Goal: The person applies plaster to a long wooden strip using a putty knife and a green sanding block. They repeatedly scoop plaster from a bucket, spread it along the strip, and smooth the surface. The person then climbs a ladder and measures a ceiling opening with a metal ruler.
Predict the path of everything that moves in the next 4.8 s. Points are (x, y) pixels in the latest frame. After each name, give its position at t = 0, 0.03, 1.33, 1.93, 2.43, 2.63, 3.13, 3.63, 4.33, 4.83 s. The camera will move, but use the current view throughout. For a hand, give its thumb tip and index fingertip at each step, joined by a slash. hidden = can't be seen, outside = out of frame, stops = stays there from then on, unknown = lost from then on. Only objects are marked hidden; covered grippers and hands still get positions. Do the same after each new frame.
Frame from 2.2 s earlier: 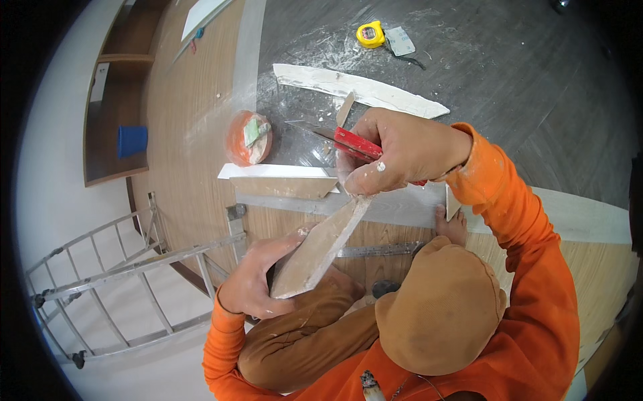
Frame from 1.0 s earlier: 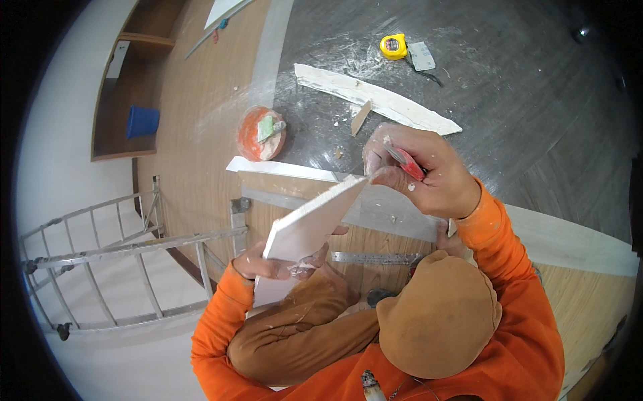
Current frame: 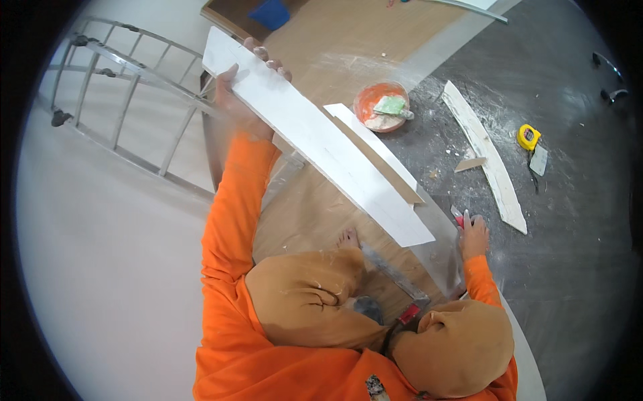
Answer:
long mitred board strip, white front and brown back: (316, 140) (318, 139) (352, 98) (352, 93) (387, 51) (414, 63) (398, 77) (391, 78) (336, 96) (325, 76)
red utility knife: (459, 219) (460, 216) (471, 210) stops
cigarette: (377, 389) (377, 389) (352, 280) (474, 253) (543, 226) (531, 211) (504, 141) (499, 137) hidden hidden
left hand: (232, 72)/(255, 38) (233, 72)/(255, 39) (327, 74)/(340, 57) (328, 65)/(342, 45) (380, 14)/outside (409, 23)/(422, 12) (392, 43)/(397, 32) (386, 45)/(389, 36) (317, 50)/(340, 43) (289, 49)/(319, 28)
right hand: (462, 230)/(468, 212) (461, 228)/(467, 210) (391, 93)/(384, 86) (430, 82)/(447, 72) (540, 176)/(549, 165) (537, 183)/(541, 179) (505, 135)/(507, 134) (498, 132)/(500, 129) (451, 146)/(456, 138) (359, 184)/(385, 148)

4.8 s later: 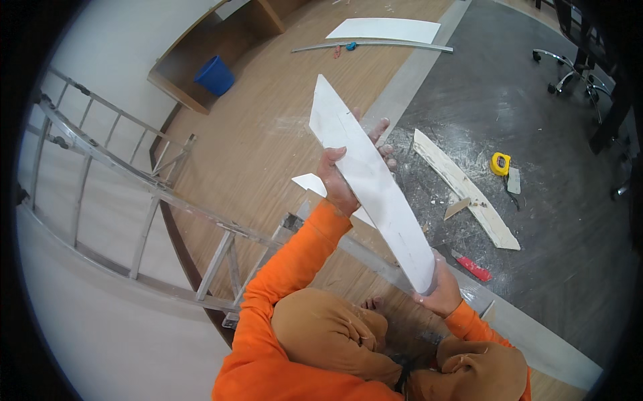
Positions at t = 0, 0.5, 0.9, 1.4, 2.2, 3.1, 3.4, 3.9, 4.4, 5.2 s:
long mitred board strip, white front and brown back: (370, 180) (409, 172) (405, 200) (365, 199) (381, 204) (373, 195) (388, 207) (395, 175) (395, 193) (388, 221)
red utility knife: (471, 267) (471, 267) (471, 267) (471, 267) (464, 251) (451, 244) (455, 249) stops
grey sandpaper piece: (514, 180) (514, 180) (514, 180) (514, 180) (514, 180) (514, 180) (514, 180) (509, 176) (495, 187) (409, 185)
small triangular board offcut: (488, 313) (487, 309) (485, 305) (487, 306) hidden hidden hidden (493, 291) stops
left hand: (339, 149)/(358, 112) (412, 181)/(431, 169) (376, 161)/(399, 155) (335, 172)/(362, 161) (358, 182)/(382, 170) (353, 187)/(382, 181) (372, 189)/(390, 190) (386, 174)/(405, 178) (394, 176)/(399, 196) (390, 195)/(394, 218)
right hand: (411, 292)/(430, 249) (439, 267)/(450, 238) (475, 304)/(484, 293) (479, 305)/(487, 296) (464, 255)/(469, 243) (448, 251)/(454, 240) (462, 235)/(469, 224) (497, 172)/(502, 166) (491, 174)/(485, 167) (413, 209)/(396, 199)

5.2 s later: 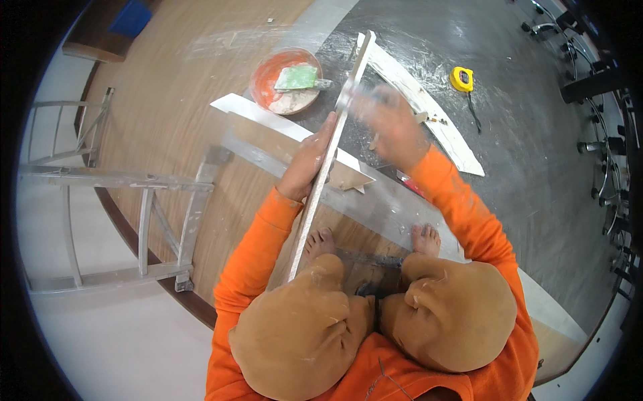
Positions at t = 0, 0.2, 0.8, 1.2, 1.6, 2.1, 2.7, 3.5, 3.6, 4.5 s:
long mitred board strip, white front and brown back: (329, 155) (329, 154) (341, 152) (346, 145) (363, 139) (368, 138) (371, 126) (306, 150) (309, 157) (256, 128)
grey sandpaper piece: (354, 98) (335, 176) (370, 101) (342, 169) (413, 48) (418, 53) (408, 34) (315, 187) (334, 113) (405, 127)
left hand: (329, 114)/(338, 149) (328, 115)/(339, 145) (352, 118)/(358, 129) (350, 105)/(359, 132) (359, 116)/(365, 136) (360, 117)/(370, 142) (360, 114)/(371, 141) (308, 78)/(323, 107) (305, 70)/(322, 96) (225, 96)/(233, 91)
right hand: (368, 134)/(340, 121) (355, 176)/(333, 162) (383, 125)/(366, 106) (368, 165)/(345, 152) (400, 113)/(380, 86) (433, 91)/(413, 69) (438, 68)/(414, 45) (324, 222)/(293, 214) (326, 195)/(298, 178) (401, 138)/(393, 126)

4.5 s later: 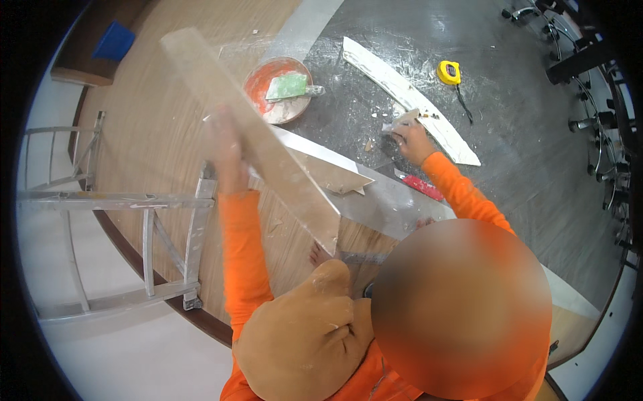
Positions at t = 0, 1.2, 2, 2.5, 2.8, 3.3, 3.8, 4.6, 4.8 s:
long mitred board strip, white front and brown back: (256, 140) (144, 175) (223, 130) (231, 148) (228, 157) (231, 155) (232, 150) (245, 146) (242, 148)
grey sandpaper piece: (399, 126) hidden (394, 151) stops
green rectangular plaster scraper: (287, 86) (287, 86) (282, 80) (277, 89) (272, 75) (279, 68) (278, 80) (337, 102) (337, 102)
metal putty knife: (312, 90) (312, 90) (312, 90) (307, 93) (286, 76) (288, 64) (285, 74) (295, 97) (298, 100)
left hand: (222, 110)/(230, 105) (111, 172)/(137, 143) (202, 116)/(223, 108) (208, 135)/(228, 123) (206, 147)/(225, 133) (210, 146)/(228, 132) (213, 143)/(231, 129) (223, 139)/(240, 126) (220, 141)/(237, 128)
right hand: (397, 137)/(388, 126) (240, 126)/(231, 112) (262, 80)/(258, 67) (267, 99)/(258, 94) (248, 82)/(241, 77) (256, 64)/(242, 66) (250, 72)/(242, 74) (255, 95)/(259, 95) (260, 98)/(261, 97)

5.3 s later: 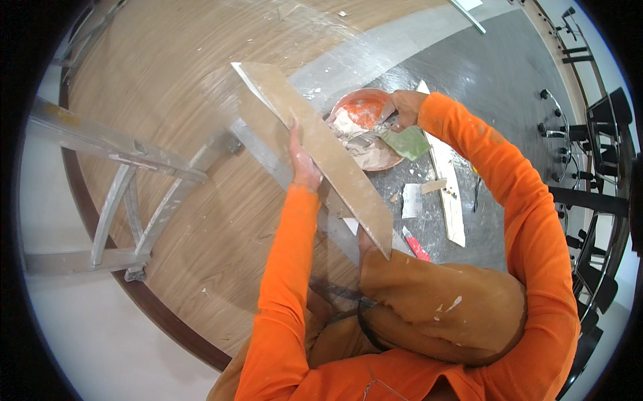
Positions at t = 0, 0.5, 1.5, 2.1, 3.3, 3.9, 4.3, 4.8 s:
long mitred board strip, white front and brown back: (327, 152) (322, 179) (337, 153) (415, 135) (314, 197) (362, 157) (373, 167) (536, 272)
metal putty knife: (368, 135) (375, 133) (422, 137) (510, 69) (455, 144) (479, 125) (479, 114) (603, 173)
left hand: (292, 120)/(322, 114) (303, 141)/(329, 142) (305, 126)/(355, 135) (370, 129)/(423, 141) (269, 133)/(313, 122) (347, 132)/(355, 133) (382, 201)/(352, 143) (440, 358)/(451, 268)
right hand: (396, 132)/(378, 122) (398, 139)/(385, 124) (447, 154)/(437, 145) (533, 117)/(518, 84) (470, 166)/(451, 151) (489, 155)/(476, 134) (486, 146)/(476, 122) (601, 224)/(595, 189)

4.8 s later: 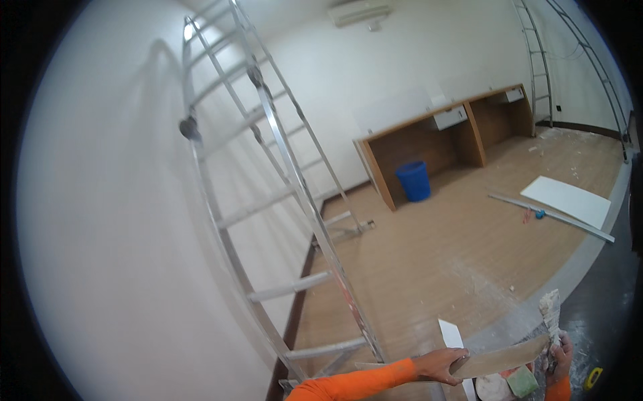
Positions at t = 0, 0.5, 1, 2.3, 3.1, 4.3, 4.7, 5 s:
long mitred board strip, white front and brown back: (497, 360) (503, 381) hidden (451, 321) (470, 314) (488, 345) (468, 333) (440, 324)
metal putty knife: (552, 323) (561, 307) (557, 321) (521, 344) (522, 340) (540, 295) (544, 306) (506, 354)
left hand: (457, 380)/(468, 353) (420, 395)/(429, 383) outside/(423, 390) (474, 344)/(483, 341) (458, 300)/(453, 277) (496, 337)/(493, 351) (473, 312)/(480, 332) (437, 277)/(456, 282)
right hand: (554, 344)/(555, 332) (565, 337)/(561, 325) (558, 351)/(558, 334) (506, 372)/(518, 350) (504, 366)/(519, 348) (525, 317)/(538, 303) (527, 329)/(539, 315) (494, 373)/(505, 360)

